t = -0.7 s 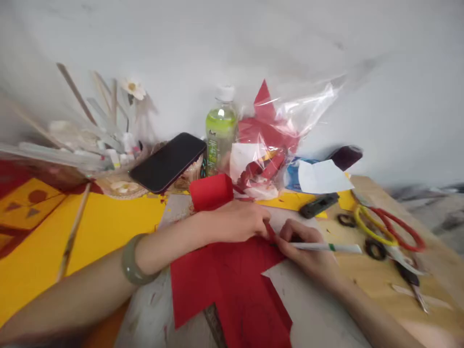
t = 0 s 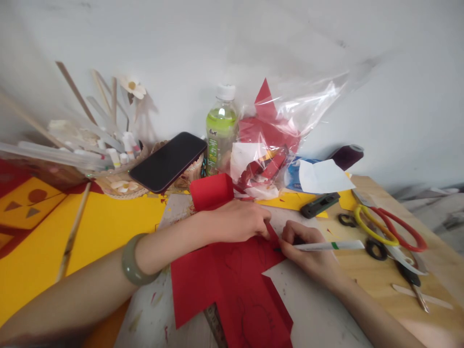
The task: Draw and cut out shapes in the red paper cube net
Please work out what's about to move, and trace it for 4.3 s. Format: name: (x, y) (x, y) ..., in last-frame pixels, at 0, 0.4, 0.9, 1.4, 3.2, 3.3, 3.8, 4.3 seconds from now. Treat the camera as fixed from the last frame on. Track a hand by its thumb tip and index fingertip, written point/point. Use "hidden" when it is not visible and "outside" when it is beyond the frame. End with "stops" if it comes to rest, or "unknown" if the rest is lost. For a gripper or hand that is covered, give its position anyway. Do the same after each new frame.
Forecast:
red paper cube net: (234, 266) (234, 266) (235, 265) (234, 265) (234, 265) (238, 267) (295, 256) (293, 236)
white marker with green tip: (323, 246) (324, 246) (328, 239) (323, 245) (323, 243) (334, 246) (367, 233) hidden
left hand: (263, 232)/(264, 241) (263, 233)/(265, 241) (262, 231)/(269, 242) (263, 233)/(264, 242) (172, 302)/(196, 293) (188, 305)/(200, 292) (247, 307)/(251, 289) (251, 271)/(247, 247)
right hand: (281, 242)/(295, 250) (283, 241)/(297, 248) (285, 234)/(303, 241) (280, 242)/(295, 249) (287, 238)/(291, 238) (293, 236)/(299, 237) (328, 221)/(339, 225) unknown

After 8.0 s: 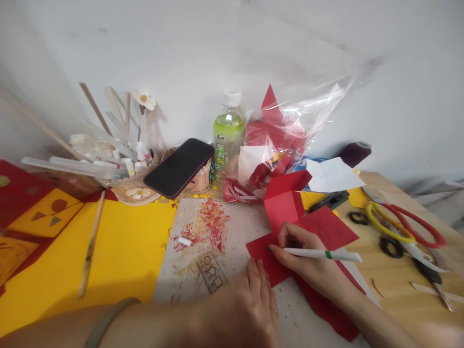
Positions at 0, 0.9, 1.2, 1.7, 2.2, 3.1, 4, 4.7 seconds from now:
white marker with green tip: (317, 254) (315, 253) (316, 253) (316, 257) (307, 256) (310, 256) (320, 258) (334, 251)
right hand: (272, 245)/(288, 251) (269, 242)/(288, 252) (271, 242)/(288, 253) (269, 247)/(285, 256) (264, 249)/(280, 259) (267, 243)/(282, 255) (277, 252)/(293, 260) (281, 241)/(300, 253)

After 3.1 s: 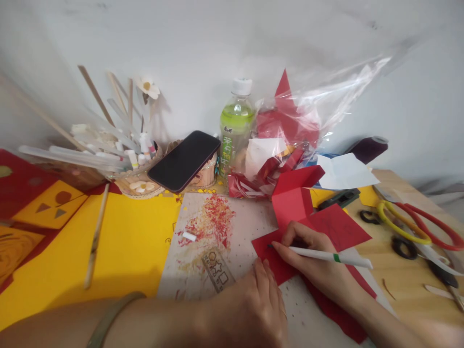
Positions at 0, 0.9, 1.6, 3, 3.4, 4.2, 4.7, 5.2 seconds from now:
red paper cube net: (307, 241) (307, 241) (307, 241) (305, 243) (306, 243) (308, 246) (313, 244) (321, 247)
white marker with green tip: (321, 255) (333, 258) (348, 252) (335, 253) (332, 249) (386, 235) (407, 219) (421, 225)
left hand: (282, 301)/(278, 282) (282, 302)/(278, 283) (281, 298)/(278, 283) (278, 307)/(276, 285) (279, 303)/(276, 283) (278, 302)/(275, 282) (275, 306)/(276, 282) (290, 308)/(281, 292)
right hand: (274, 241)/(290, 254) (285, 250)/(303, 259) (290, 239)/(310, 252) (291, 244)/(306, 252) (291, 246)/(309, 254) (316, 219)/(338, 234) (372, 197)/(365, 199) (365, 211)/(371, 215)

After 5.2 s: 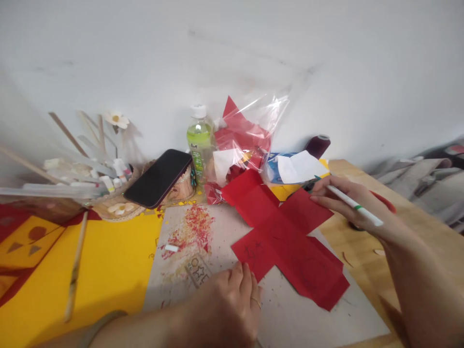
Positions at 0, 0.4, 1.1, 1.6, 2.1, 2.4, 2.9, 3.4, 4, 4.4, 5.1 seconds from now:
red paper cube net: (283, 233) (293, 239) (327, 279) (278, 210) (271, 211) (273, 218) (283, 244) (277, 246) (241, 223) (240, 223) (244, 224)
white marker with green tip: (348, 200) (376, 203) (376, 206) (411, 186) (388, 184) (343, 192) (361, 200) (364, 201) (395, 203) (340, 215) (292, 233)
left hand: (261, 291)/(256, 280) (239, 240)/(250, 226) (239, 239)/(255, 240) (204, 201)/(224, 206) (210, 209)/(224, 203) (218, 221)/(233, 223) (239, 305)/(265, 320) (256, 292)/(257, 282) (248, 277)/(253, 263) (249, 284)/(253, 262) (251, 294)/(251, 268)
right hand: (312, 196)/(319, 199) (326, 198)/(332, 199) (324, 208)/(332, 206) (365, 162)/(364, 168) (350, 165)/(349, 170) (313, 185)/(321, 185) (315, 195)/(323, 194) (307, 194)/(318, 193) (406, 165)/(330, 185) (289, 206)/(299, 216) (256, 239)/(270, 237)

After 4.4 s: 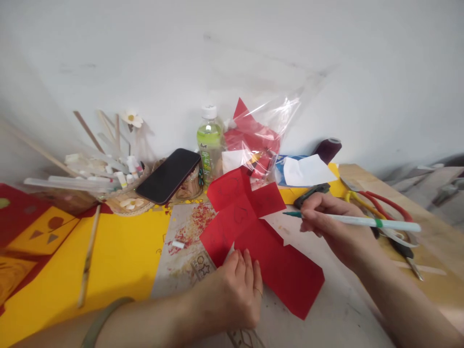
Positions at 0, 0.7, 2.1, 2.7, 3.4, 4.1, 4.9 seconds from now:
white marker with green tip: (352, 220) (300, 237) (290, 241) (290, 245) (292, 247) (294, 241) (300, 240)
left hand: (254, 285)/(259, 263) (256, 295)/(256, 269) (257, 296)/(258, 270) (258, 296)/(259, 270) (257, 294)/(258, 270) stops
right hand: (298, 209)/(307, 220) (262, 241)/(277, 240) (254, 233)/(268, 242) (254, 236)/(267, 245) (257, 242)/(270, 248) (257, 234)/(270, 243) (263, 230)/(275, 238)

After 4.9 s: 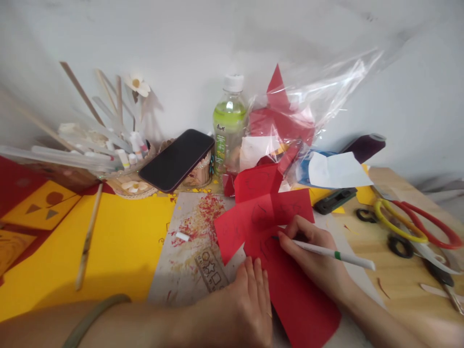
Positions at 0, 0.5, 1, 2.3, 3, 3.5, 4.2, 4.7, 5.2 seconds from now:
red paper cube net: (262, 225) (263, 225) (262, 225) (262, 225) (261, 224) (262, 225) (271, 221) (273, 210) (270, 211)
white marker with green tip: (325, 252) (328, 252) (332, 250) (333, 248) (335, 236) (420, 223) (379, 227) (390, 221) (412, 269)
left hand: (265, 306)/(269, 276) (264, 305)/(269, 276) (266, 308)/(268, 276) (267, 307)/(267, 275) (266, 309)/(268, 277) (265, 308)/(268, 278) (256, 273)/(259, 250) (264, 295)/(274, 273) (266, 292)/(278, 273)
right hand: (279, 233)/(293, 245) (282, 234)/(298, 249) (285, 244)/(302, 252) (287, 242)/(305, 254) (287, 232)/(311, 245) (366, 190)/(373, 192) (326, 201)/(328, 202) (355, 191)/(346, 185) (339, 230)/(316, 233)

